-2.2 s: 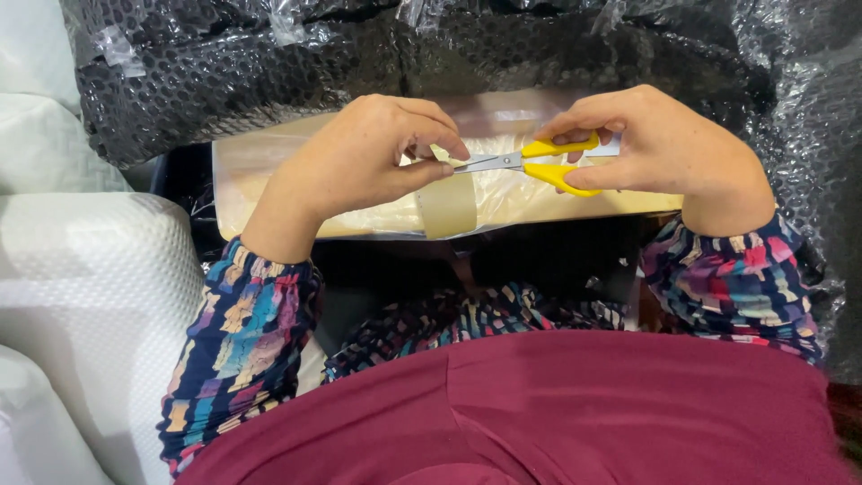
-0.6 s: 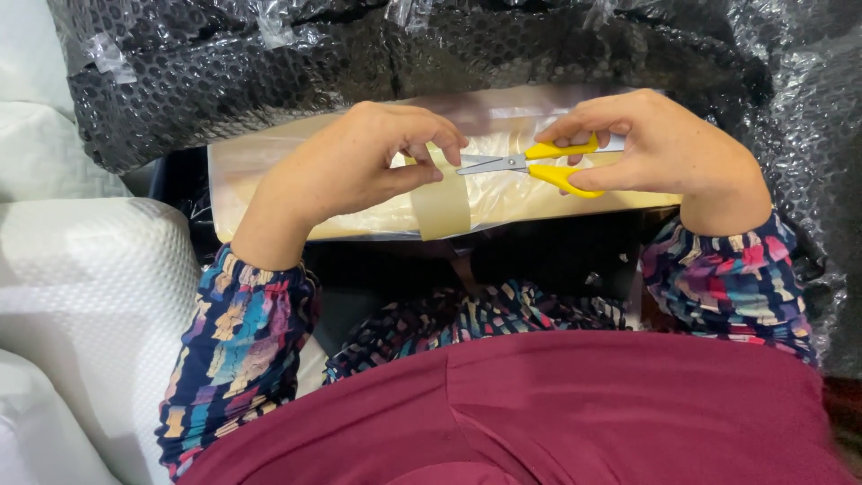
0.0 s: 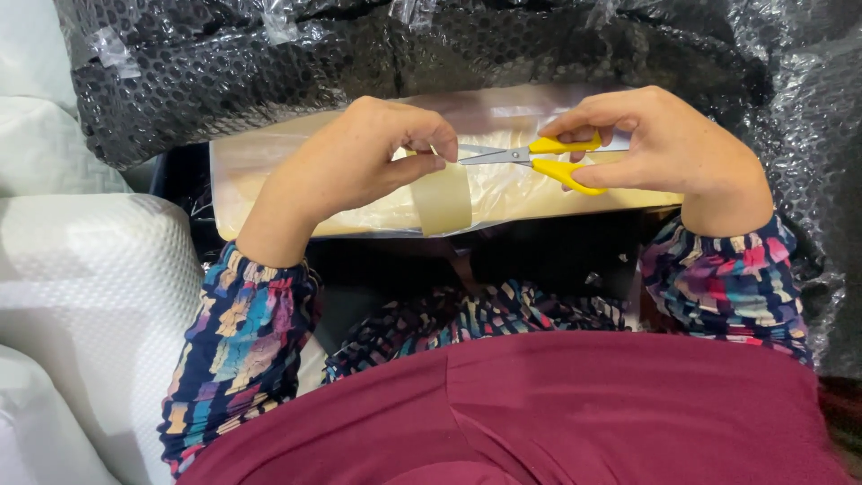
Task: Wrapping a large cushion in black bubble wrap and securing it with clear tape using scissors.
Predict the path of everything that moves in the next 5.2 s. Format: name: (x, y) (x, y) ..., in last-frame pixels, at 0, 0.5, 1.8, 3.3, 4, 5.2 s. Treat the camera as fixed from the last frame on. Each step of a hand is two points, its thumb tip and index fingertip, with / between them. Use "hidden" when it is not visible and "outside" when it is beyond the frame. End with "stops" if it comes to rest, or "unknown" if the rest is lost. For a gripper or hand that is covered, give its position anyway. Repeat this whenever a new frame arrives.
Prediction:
yellow-handled scissors: (536, 158) (549, 147) (532, 149) (515, 153) (513, 154) (499, 154)
right hand: (584, 179)/(554, 137) (596, 175)/(566, 131) (575, 175)/(551, 123) (558, 176)/(538, 132) (556, 181)/(534, 132) (542, 174)/(520, 132)

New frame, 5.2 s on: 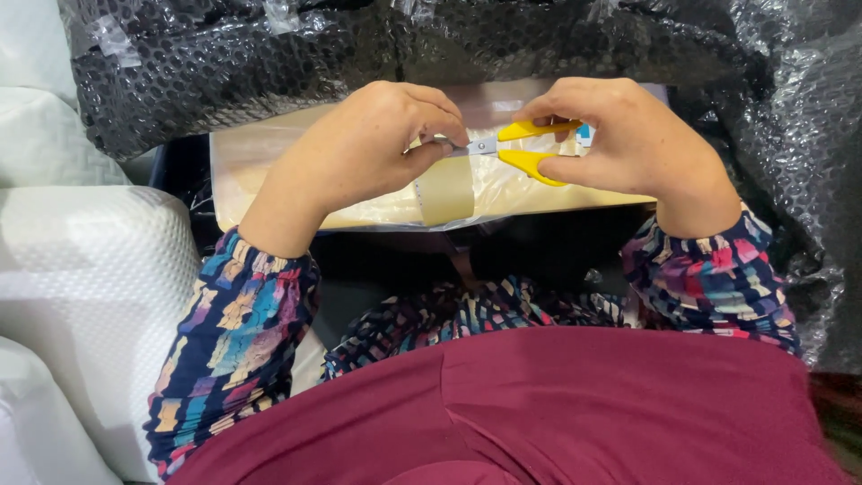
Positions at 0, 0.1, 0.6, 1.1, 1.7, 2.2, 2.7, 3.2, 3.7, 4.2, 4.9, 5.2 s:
yellow-handled scissors: (504, 145) (501, 145) (489, 147) (488, 147) (555, 148) (556, 161) (584, 156) stops
small piece of clear tape: hidden hidden hidden (431, 84) (428, 152) (402, 157) (391, 157) (380, 154) (386, 143) (517, 162) (640, 185) (643, 184)
left hand: (435, 150)/(452, 145) (435, 148)/(455, 143) (438, 151)/(464, 132) (423, 134)/(433, 94) (445, 187)/(434, 155) (430, 194)/(407, 160) (395, 197)/(393, 159) (344, 219)/(377, 155) (370, 234)/(394, 155) (541, 255)/(540, 191) (625, 224)/(648, 193) (620, 225)/(654, 183)
right hand: (547, 167)/(525, 123) (545, 166)/(524, 121) (533, 170)/(511, 125) (536, 159)/(510, 124) (583, 177)/(576, 131) (576, 194)/(587, 163) (487, 172)/(475, 143) (476, 163)/(467, 145) (459, 148)/(464, 141) (542, 216)/(518, 173) (618, 206)/(629, 189) (623, 195)/(631, 187)

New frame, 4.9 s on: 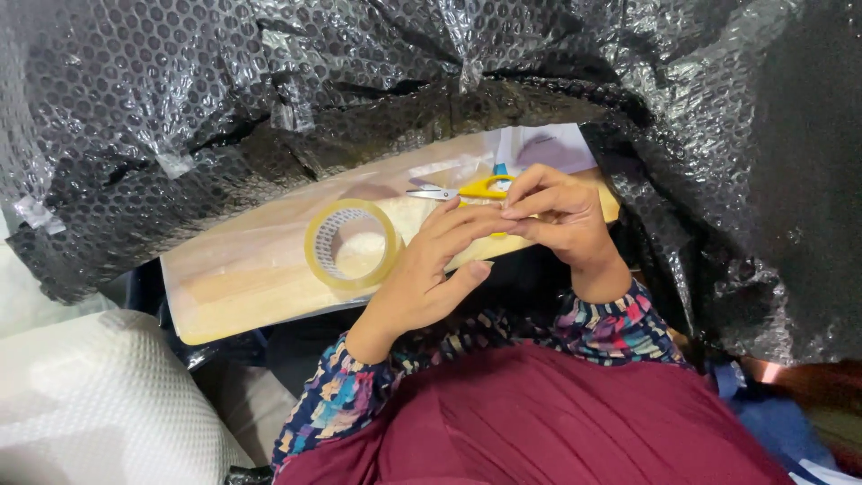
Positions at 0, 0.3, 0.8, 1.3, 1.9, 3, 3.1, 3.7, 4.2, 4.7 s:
small piece of clear tape: (509, 214) (512, 212) (474, 146) (407, 119) (392, 65) (374, 53) (371, 53) (363, 51) stops
left hand: (489, 261)/(510, 224) (487, 262)/(512, 215) (409, 189)/(393, 137) (345, 99)/(327, 56) (341, 96)/(331, 64) (329, 57)/(328, 58) (332, 57)/(327, 57) (331, 57)/(325, 60) (326, 63)/(325, 39) (334, 76)/(342, 62)
right hand: (505, 231)/(509, 215) (508, 219)/(512, 211) (490, 148)/(471, 132) (417, 130)/(389, 90) (398, 73)/(392, 62) (386, 69)/(379, 57) (384, 61)/(378, 57) (378, 86)/(364, 52) (390, 102)/(356, 68) (396, 104)/(358, 52)

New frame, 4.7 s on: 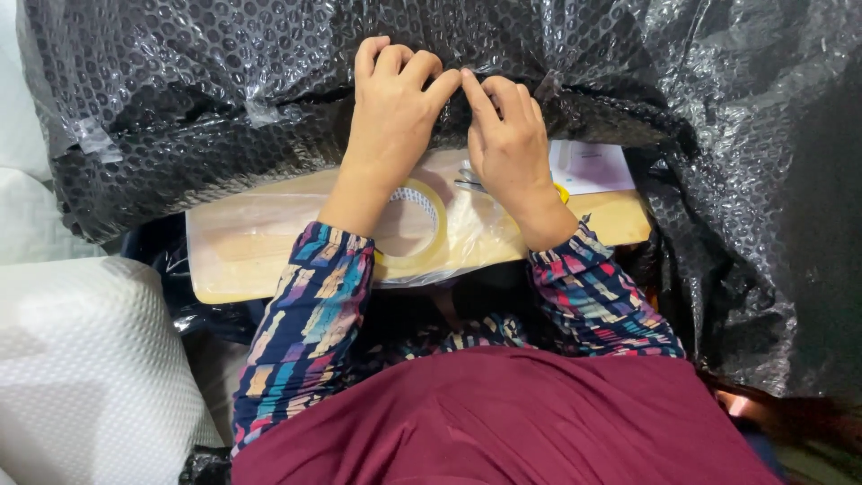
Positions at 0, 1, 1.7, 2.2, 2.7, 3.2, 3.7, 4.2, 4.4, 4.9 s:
cushion in black bubble wrap: (350, 73) (350, 73) (350, 73) (350, 73) (350, 73) (350, 73) (350, 73) (386, 71) (376, 68) (387, 60)
small piece of clear tape: (462, 71) (502, 72) stops
small piece of clear tape: hidden (483, 161) (495, 199) (489, 216) (494, 235) (497, 227) (706, 111) (654, 142) (669, 137) (672, 129)
left hand: (441, 85)/(451, 76) (492, 160)/(477, 161) (500, 202)/(482, 185) (500, 221)/(462, 171) (508, 238)/(471, 178) (504, 231)/(479, 186) (584, 133)/(604, 97) (557, 153)/(573, 114) (565, 159)/(577, 111) (610, 148)/(619, 134)
right hand: (476, 119)/(463, 71) (482, 174)/(482, 166) (485, 199)/(479, 189) (481, 220)/(477, 216) (491, 235)/(487, 232) (503, 225)/(502, 227) (645, 158)/(706, 114) (630, 183)/(665, 147) (641, 184)/(682, 142) (641, 192)/(721, 192)

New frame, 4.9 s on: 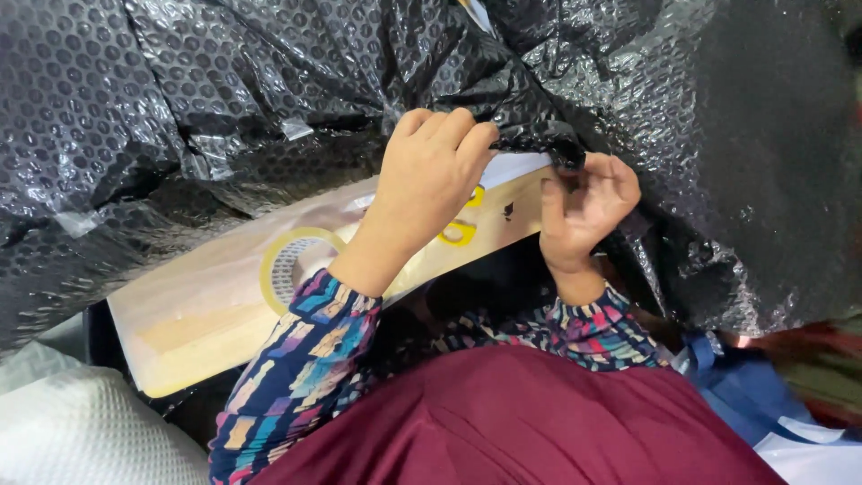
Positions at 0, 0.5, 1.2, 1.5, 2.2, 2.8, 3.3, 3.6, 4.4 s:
cushion in black bubble wrap: (222, 115) (216, 112) (214, 109) (218, 106) (219, 112) (213, 108) (207, 111) (205, 109) (200, 110)
small piece of clear tape: (549, 108) (549, 99) (600, 111) (602, 106) (540, 87) (535, 91) (565, 106) (539, 104) (521, 87)
left hand: (490, 145)/(490, 132) (468, 156)/(497, 150) (456, 142)/(461, 130) (458, 140)/(451, 141) (473, 157)/(491, 121) (394, 127)/(399, 93) (457, 135)/(462, 130) (459, 147)/(461, 145) (447, 149)/(444, 146)
right hand: (542, 177)/(617, 162) (490, 156)/(555, 109) (555, 151)/(610, 112) (552, 141)/(608, 109) (512, 164)/(557, 100) (489, 158)/(556, 103) (506, 171)/(580, 117) (479, 170)/(539, 110) (507, 167)/(533, 100)

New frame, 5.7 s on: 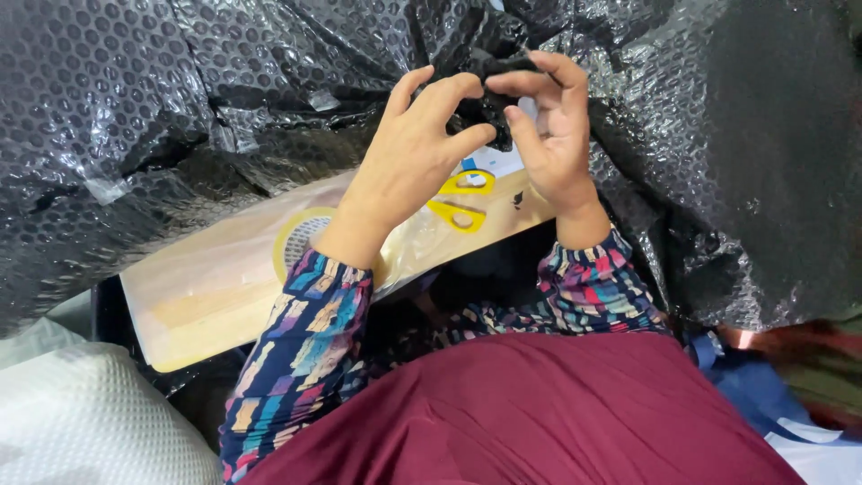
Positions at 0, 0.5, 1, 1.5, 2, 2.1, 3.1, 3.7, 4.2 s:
cushion in black bubble wrap: (242, 94) (237, 92) (247, 106) (273, 125) (258, 131) (261, 135) (226, 155) (213, 167) (213, 173)
small piece of clear tape: (529, 55) (539, 79) (595, 65) (574, 78) (544, 114) (544, 112) (323, 80) (322, 76) (350, 72)
left hand: (478, 144)/(479, 134) (468, 127)/(478, 118) (424, 156)/(443, 80) (321, 149)/(239, 81) (285, 168)/(225, 99) (292, 162)/(236, 103) (353, 138)/(326, 142) (342, 130)/(321, 141) (330, 123)/(310, 132)
right hand: (509, 115)/(537, 59) (516, 153)/(552, 85) (586, 114)/(600, 71) (551, 130)/(586, 79) (530, 163)/(553, 118) (531, 161)/(555, 115) (367, 128)/(333, 84) (363, 118)/(329, 75) (361, 109)/(358, 75)

